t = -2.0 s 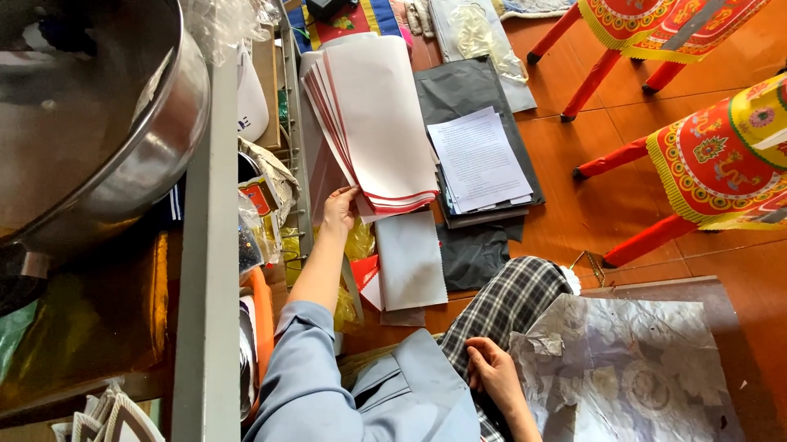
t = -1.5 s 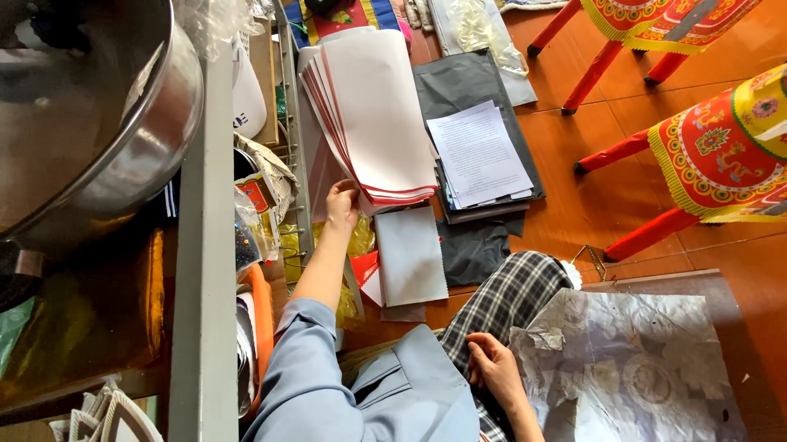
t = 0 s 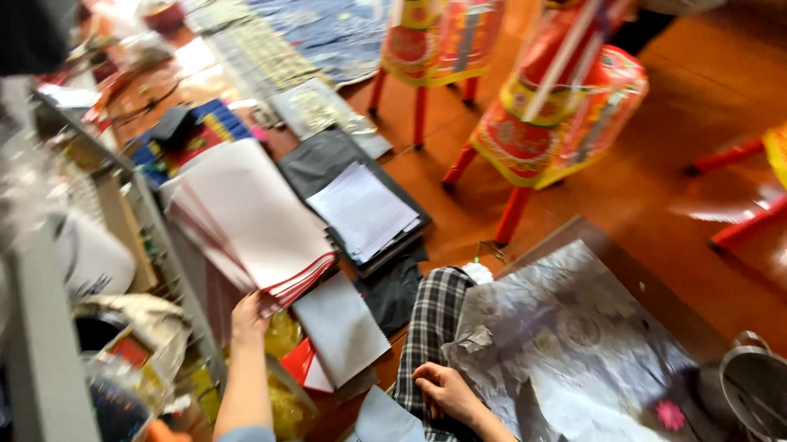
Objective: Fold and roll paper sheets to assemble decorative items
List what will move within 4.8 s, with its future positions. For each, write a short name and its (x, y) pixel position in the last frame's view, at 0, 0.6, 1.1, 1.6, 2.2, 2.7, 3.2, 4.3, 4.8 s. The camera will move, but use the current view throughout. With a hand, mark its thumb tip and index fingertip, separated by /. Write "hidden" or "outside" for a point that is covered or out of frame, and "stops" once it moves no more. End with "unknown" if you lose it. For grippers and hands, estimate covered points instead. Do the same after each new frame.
red and white paper sheet: hidden hidden hidden (239, 281) (240, 280) (200, 261) (194, 218) (220, 246) (264, 255)
left hand: (265, 282)/(264, 280) (251, 279)/(245, 287) (240, 286)/(234, 285) (244, 288)/(235, 287) (233, 285)/(234, 286) (171, 232)/(157, 233) (217, 226)/(225, 228) (147, 131)/(163, 135) unknown

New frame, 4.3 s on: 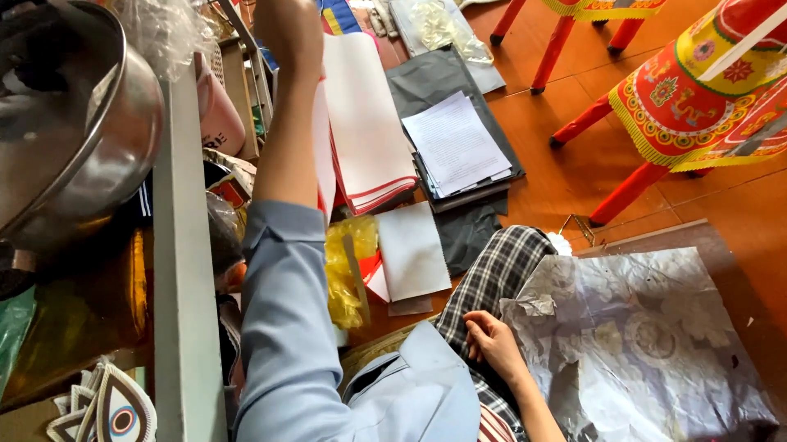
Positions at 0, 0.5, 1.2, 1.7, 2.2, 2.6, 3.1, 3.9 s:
red and white paper sheet: (322, 141) (365, 159) (480, 205) (540, 237) (615, 218) (700, 215) (674, 209) (651, 201)
right hand: (467, 323)/(462, 322) (469, 323)/(463, 322) (537, 309)/(528, 301) (758, 151)/outside outside outside outside outside

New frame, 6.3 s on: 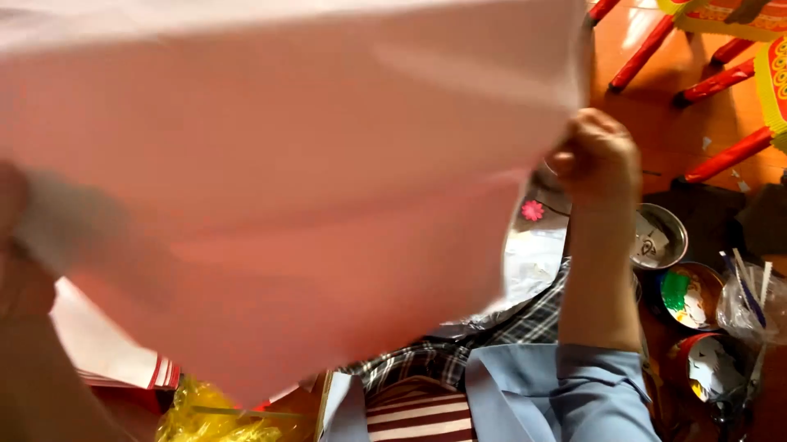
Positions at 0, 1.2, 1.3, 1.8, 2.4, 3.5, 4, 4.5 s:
red and white paper sheet: (295, 184) (424, 119) (418, 133) (423, 183) (427, 186) (447, 166) (447, 168) (451, 159)
metal glue pot with handles and a stick: (581, 157) (581, 157) (581, 157) (583, 160) (646, 152) (672, 153) stops
right hand: (574, 125)/(585, 131) (605, 189)/(623, 193) (547, 217)/(558, 214) (599, 200)/(597, 200) (633, 188)/(645, 191) (537, 220)/(548, 211) (531, 210)/(543, 192) (546, 205)/(562, 189)

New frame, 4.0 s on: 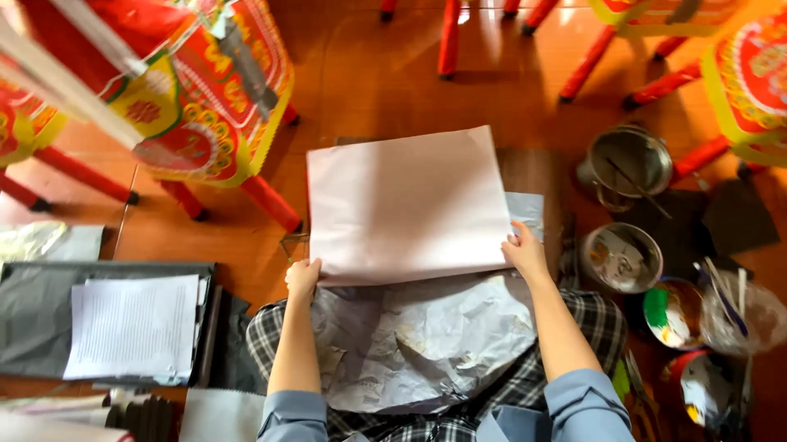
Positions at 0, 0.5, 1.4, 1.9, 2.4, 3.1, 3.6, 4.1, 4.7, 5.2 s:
red and white paper sheet: (408, 209) (412, 203) (428, 206) (422, 213) stops
left hand: (320, 256)/(312, 258) (317, 234)/(318, 233) (332, 257)/(332, 260) (333, 265)/(329, 270) (335, 259)/(330, 266) (335, 257)/(332, 262) (334, 258)/(330, 263) (334, 262)/(327, 270) (417, 263)/(414, 239) (417, 265)/(414, 241)
right hand: (502, 243)/(511, 221) (517, 237)/(530, 217) (522, 258)/(535, 233) (517, 255)/(516, 249) stops

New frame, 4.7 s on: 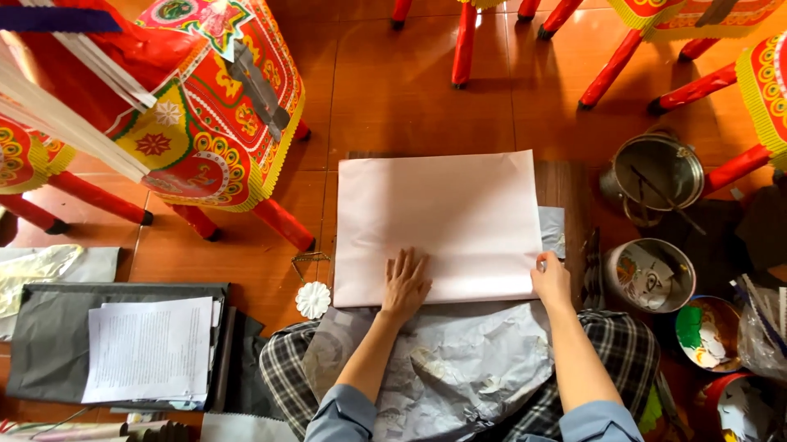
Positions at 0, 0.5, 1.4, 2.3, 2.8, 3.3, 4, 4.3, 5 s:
left hand: (431, 280)/(428, 256) (431, 282)/(427, 258) (429, 279)/(426, 256) (437, 290)/(426, 254) (444, 303)/(425, 255) (429, 314)/(424, 260) (365, 319)/(373, 267) (343, 320)/(365, 269) (366, 282)/(370, 265)
right hand: (535, 271)/(537, 263) (534, 272)/(538, 263) (536, 273)/(540, 264) (536, 270)/(540, 261) (536, 271)/(543, 264) (430, 293)/(431, 298) (531, 302)/(526, 310) (527, 300)/(524, 307) (539, 225)/(543, 220)

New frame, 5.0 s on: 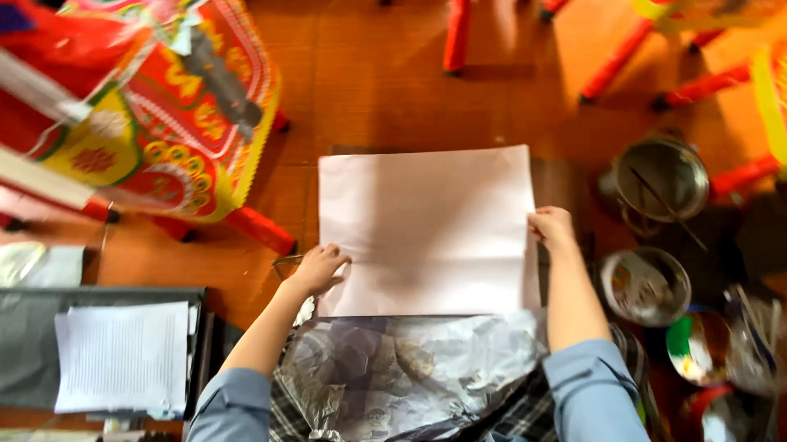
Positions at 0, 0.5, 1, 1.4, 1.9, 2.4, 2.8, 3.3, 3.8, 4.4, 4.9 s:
red and white paper sheet: (427, 233) (427, 231) (424, 221) (446, 145) (436, 234) stops
left hand: (345, 279)/(349, 261) (324, 213)/(318, 207) (318, 211)/(314, 212) (287, 170)/(291, 174) (331, 265)/(331, 267) (330, 259)/(329, 266) (331, 259)/(330, 268) (340, 258)/(334, 249) (400, 270)/(402, 246) (403, 276)/(403, 247) (405, 278)/(407, 248)
right hand: (526, 218)/(531, 212) (525, 216)/(527, 210) (536, 206)/(540, 209) (618, 170)/(626, 181) (537, 257)/(542, 260) (533, 254)/(537, 257) (532, 255)/(538, 258) (532, 256)/(539, 259) (531, 255)/(538, 260) (532, 256)/(539, 261) (434, 280)/(427, 270)

